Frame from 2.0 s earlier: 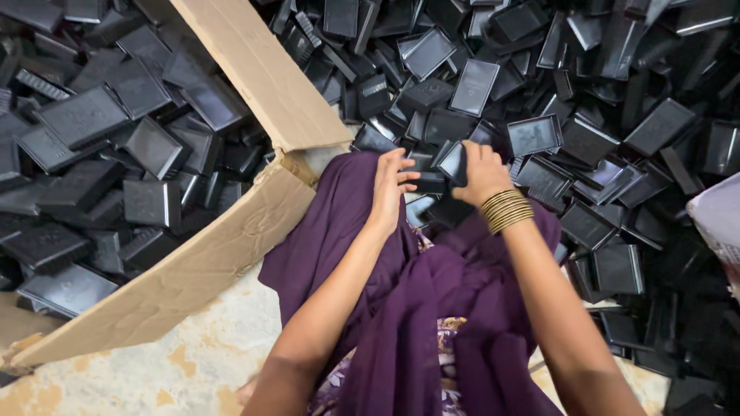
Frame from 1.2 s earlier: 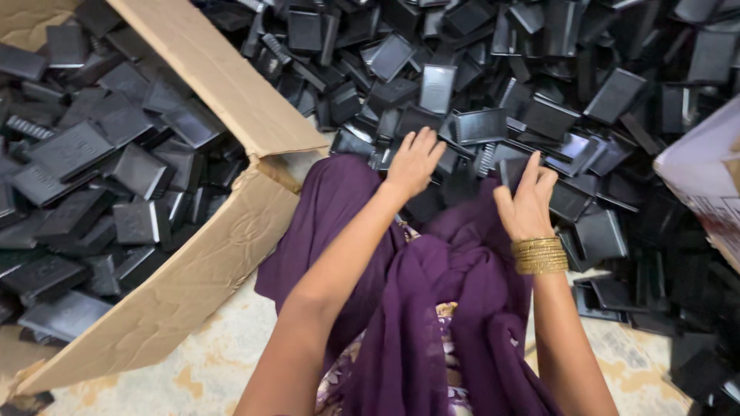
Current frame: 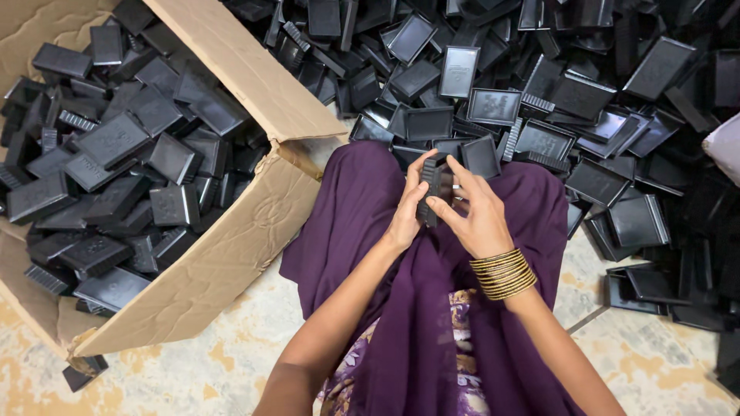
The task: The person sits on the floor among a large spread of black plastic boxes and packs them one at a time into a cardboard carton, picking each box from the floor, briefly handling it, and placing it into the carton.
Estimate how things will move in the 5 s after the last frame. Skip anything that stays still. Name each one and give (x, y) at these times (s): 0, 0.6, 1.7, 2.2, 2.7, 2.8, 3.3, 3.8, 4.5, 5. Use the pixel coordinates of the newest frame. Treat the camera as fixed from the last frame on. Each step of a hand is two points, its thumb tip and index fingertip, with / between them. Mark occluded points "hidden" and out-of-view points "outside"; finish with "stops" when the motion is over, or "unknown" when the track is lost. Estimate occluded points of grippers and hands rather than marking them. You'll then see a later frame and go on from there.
black plastic box: (434, 191) (434, 186) (339, 197) (129, 174) stops
black plastic box: hidden hidden hidden hidden (385, 184) (377, 177) (397, 166) (433, 142) (427, 156) (442, 181)
left hand: (425, 182)/(433, 150) (423, 181)/(432, 151) (323, 184)/(306, 199) (301, 170)/(270, 155) (349, 164)/(376, 146) (340, 161)/(370, 142) (360, 145)/(379, 137) (403, 144)/(417, 133) (384, 146)/(409, 131) (419, 160)/(414, 170)
right hand: (431, 203)/(452, 157) (430, 198)/(451, 151) (439, 178)/(429, 151) (533, 103)/(541, 92) (426, 204)/(424, 193) (440, 171)/(438, 153) (435, 125)/(435, 114) (415, 173)/(434, 138) (408, 184)/(418, 132) (447, 203)/(449, 182)

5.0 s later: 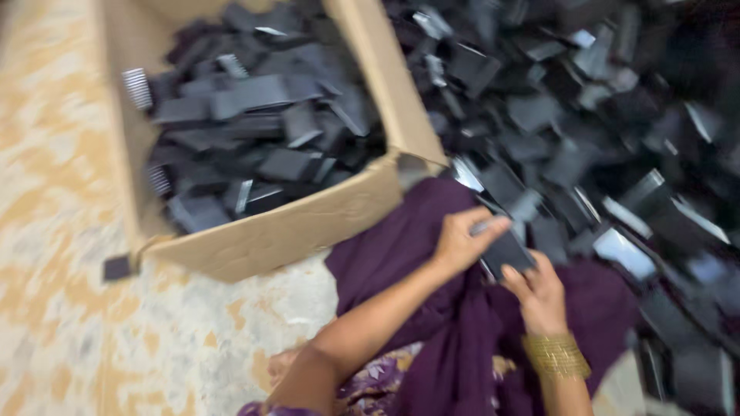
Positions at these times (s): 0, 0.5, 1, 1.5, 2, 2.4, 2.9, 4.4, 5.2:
black plastic box: (503, 248) (245, 163) (253, 126) stops
black plastic box: hidden hidden (507, 165) (472, 220) (476, 207) (499, 215) (503, 225) (191, 143) (191, 143)
black plastic box: hidden hidden hidden hidden hidden hidden hidden (547, 182) (489, 217)
left hand: (505, 222)/(493, 229) (284, 145)/(257, 158) (477, 201)/(473, 179) (476, 198)/(496, 201) (468, 182)/(493, 172) (486, 194)/(504, 186) (480, 197)/(500, 190) (431, 180)/(456, 184) (486, 187)/(509, 185)
right hand: (507, 271)/(515, 253) (520, 208)/(541, 184) (535, 181)/(521, 161) (528, 230)/(535, 222) (541, 215)/(570, 193) (496, 238)/(529, 207) (502, 242)/(530, 217) (545, 186)/(562, 178) (481, 236)/(506, 220)

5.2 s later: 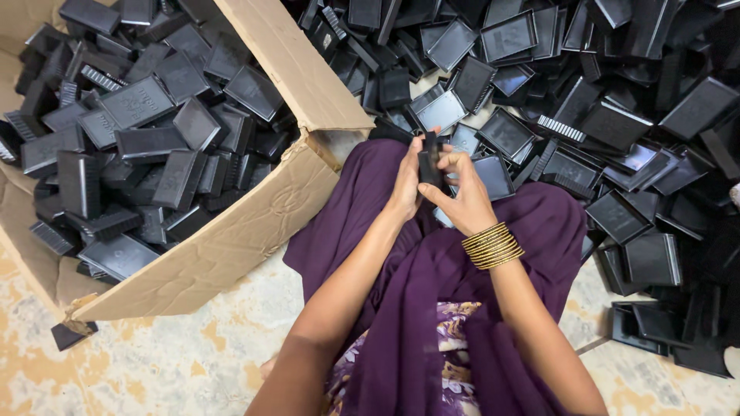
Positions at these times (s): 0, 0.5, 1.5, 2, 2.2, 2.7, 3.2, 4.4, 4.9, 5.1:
black plastic box: (431, 164) (436, 170) (423, 190) (206, 163) (194, 230) (194, 230) (194, 230) hidden hidden hidden
black plastic box: hidden hidden hidden hidden hidden (424, 154) (423, 161) (441, 169) (420, 191) (422, 192)
left hand: (415, 139)/(438, 129) (415, 144)/(428, 123) (391, 151)/(408, 169) (358, 156)/(376, 147) (360, 147)/(381, 138) (428, 140)/(426, 126) (400, 128)/(429, 124) (423, 147)/(450, 137) (391, 144)/(408, 174) (379, 146)/(403, 172)
right hand: (422, 190)/(442, 167) (424, 190)/(457, 143) (422, 212)/(431, 192) (320, 156)/(323, 101) (476, 128)/(474, 91) (451, 142)/(444, 130) (505, 82)/(509, 68) (428, 192)/(462, 148) (421, 217)/(428, 192) (425, 212)/(432, 193)

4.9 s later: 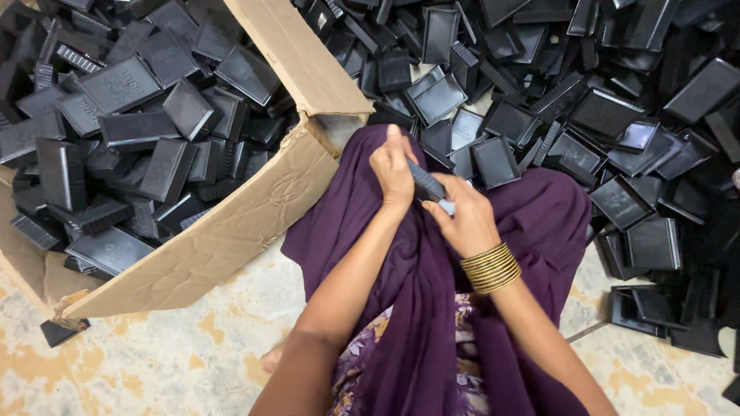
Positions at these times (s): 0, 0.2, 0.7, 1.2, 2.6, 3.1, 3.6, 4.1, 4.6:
black plastic box: (424, 179) (426, 179) (211, 150) (282, 126) stops
black plastic box: hidden hidden hidden (427, 87) (458, 144) (449, 137) (439, 145) (436, 161) (415, 160)
left hand: (396, 130)/(413, 161) (382, 132)/(407, 159) (348, 139)/(378, 127) (359, 129)/(387, 125) (432, 130)/(456, 130) (422, 126)/(430, 114) (423, 124)/(443, 109) (397, 127)/(415, 137) (361, 134)/(390, 138)
right hand: (427, 205)/(435, 179) (431, 200)/(438, 181) (392, 118)/(394, 82) (428, 103)/(427, 88) (461, 133)/(465, 117) (440, 153)/(467, 134) (436, 162)/(459, 122) (441, 180)/(446, 152) (425, 172)/(433, 152)

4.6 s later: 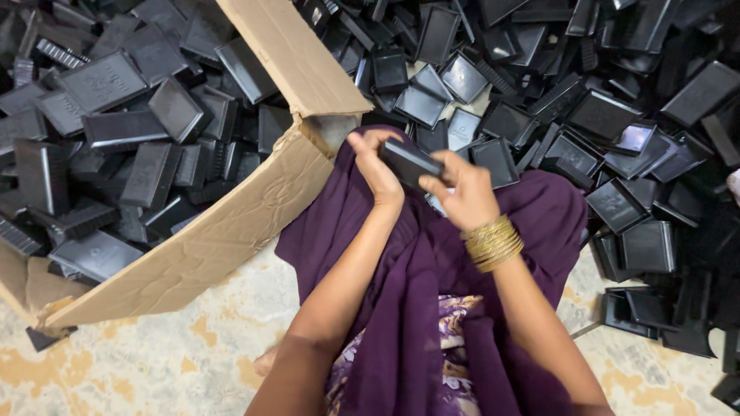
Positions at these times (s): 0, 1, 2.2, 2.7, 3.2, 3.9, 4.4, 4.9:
black plastic box: (410, 163) (243, 158) stops
black plastic box: hidden (378, 123) (433, 143) (430, 148) (428, 148) (409, 178) (183, 105) (155, 96)
black plastic box: hidden hidden hidden hidden hidden (450, 119) (450, 119) (428, 133)
left hand: (355, 135)/(385, 140) (394, 119)/(385, 100) (410, 127)/(430, 113) (414, 127)/(434, 115) (412, 129)/(432, 116) (364, 131)/(390, 164) (345, 141)/(360, 126) (402, 122)/(392, 106)
right hand: (420, 176)/(429, 156) (427, 161)/(430, 139) (438, 146)/(462, 113) (433, 150)/(457, 121) (426, 153)/(451, 120) (418, 200)/(424, 177) (339, 170)/(338, 125) (418, 169)/(421, 157)

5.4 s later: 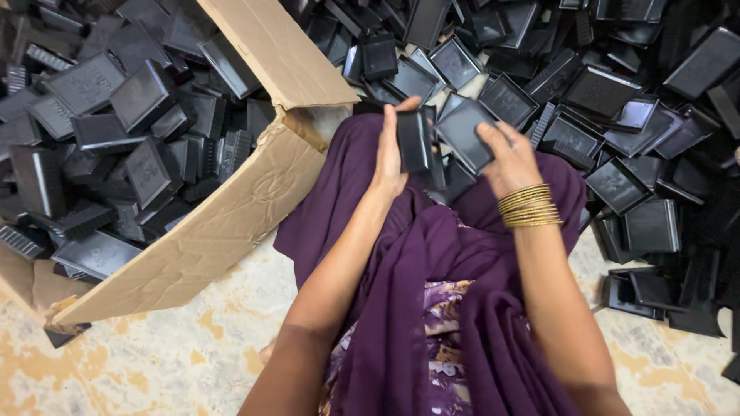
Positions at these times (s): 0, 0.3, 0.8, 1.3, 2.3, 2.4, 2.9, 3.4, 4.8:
black plastic box: (415, 141) (422, 143) (417, 134) (416, 138) (401, 159) (403, 163) (145, 115) (127, 132) (127, 132)
left hand: (387, 107)/(419, 100) (404, 114)/(418, 106) (385, 110)/(416, 99) (377, 111)/(390, 92) (361, 123)/(385, 137) (360, 123)/(384, 139) (344, 123)/(358, 108) (363, 114)/(378, 112) (360, 107)/(398, 92)
right hand: (481, 134)/(478, 139) (429, 154)/(453, 133) (412, 159)/(438, 117) (414, 165)/(436, 123) (405, 185)/(417, 161) (406, 186)/(416, 166) (307, 135)/(308, 68) unknown

